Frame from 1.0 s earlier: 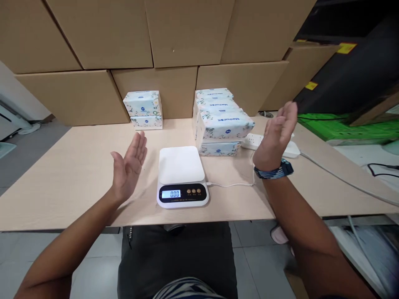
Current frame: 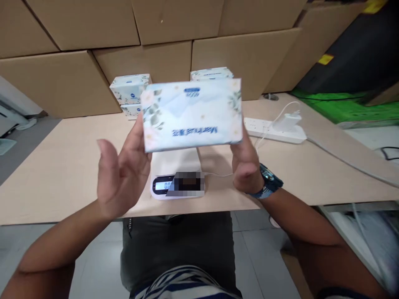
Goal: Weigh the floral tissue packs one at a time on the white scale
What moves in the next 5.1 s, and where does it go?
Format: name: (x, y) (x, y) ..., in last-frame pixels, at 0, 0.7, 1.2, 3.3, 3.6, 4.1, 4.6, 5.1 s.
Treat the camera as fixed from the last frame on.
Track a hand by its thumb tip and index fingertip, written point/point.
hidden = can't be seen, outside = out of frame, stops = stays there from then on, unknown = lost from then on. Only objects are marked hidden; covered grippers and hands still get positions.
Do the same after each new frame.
floral tissue pack: (192, 115) (176, 147) (176, 148) (183, 145) stops
left hand: (107, 124)/(167, 107) (128, 150)/(158, 143) (139, 157)/(159, 140) unknown
right hand: (250, 171)/(222, 105) (207, 148)/(195, 135) (217, 144)/(198, 134) (220, 152)/(208, 132) (222, 151)/(210, 131) (225, 148)/(213, 130) (216, 156)/(216, 133) (218, 152)/(217, 129)

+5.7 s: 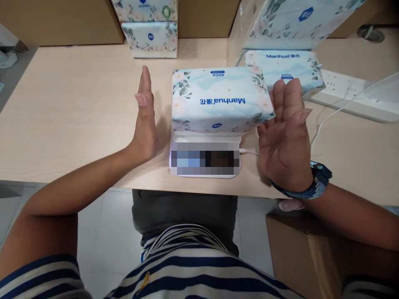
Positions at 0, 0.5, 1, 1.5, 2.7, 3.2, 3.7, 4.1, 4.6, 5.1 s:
floral tissue pack: (220, 100) (220, 100) hidden (137, 76) (141, 47) stops
floral tissue pack: (284, 70) (284, 70) (284, 70) (284, 70) (284, 70) (284, 70) hidden (214, 92) (212, 97) (211, 99)
left hand: (135, 85)/(152, 61) (139, 95)/(145, 61) unknown
right hand: (301, 113)/(285, 71) (332, 111)/(293, 66) unknown

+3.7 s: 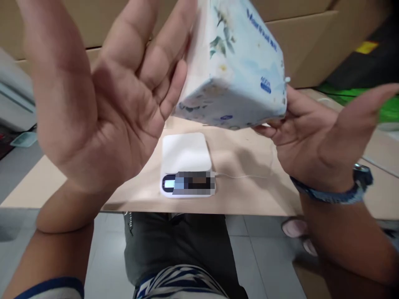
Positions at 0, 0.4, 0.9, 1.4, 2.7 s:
floral tissue pack: (232, 66) (184, 139) (187, 141) (187, 142) (192, 138)
left hand: (100, 120)/(177, 36) (129, 132)/(154, 124) (140, 144)/(155, 134) (145, 149)/(160, 136) (141, 141)/(153, 129)
right hand: (371, 65)/(245, 88) (239, 122)/(204, 130) (219, 131)/(211, 121) (218, 140)/(212, 120) (228, 140)/(234, 120)

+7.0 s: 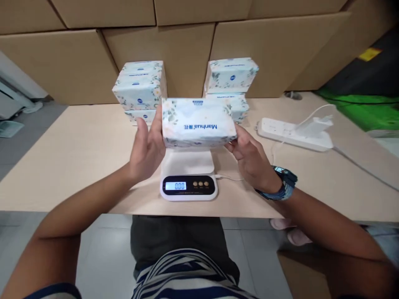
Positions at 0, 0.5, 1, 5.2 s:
floral tissue pack: (198, 122) (188, 139) (140, 127) (140, 127)
floral tissue pack: (233, 106) (233, 106) (233, 106) (192, 144)

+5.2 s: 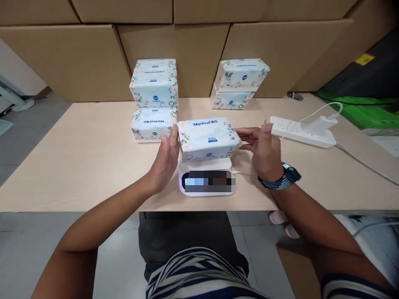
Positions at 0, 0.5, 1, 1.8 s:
left hand: (162, 127)/(185, 118) (165, 129)/(187, 120) (167, 130)/(188, 123) (170, 129)/(194, 124)
right hand: (271, 119)/(231, 132) (258, 131)/(250, 113) (258, 133)/(246, 115) (253, 134)/(239, 118)

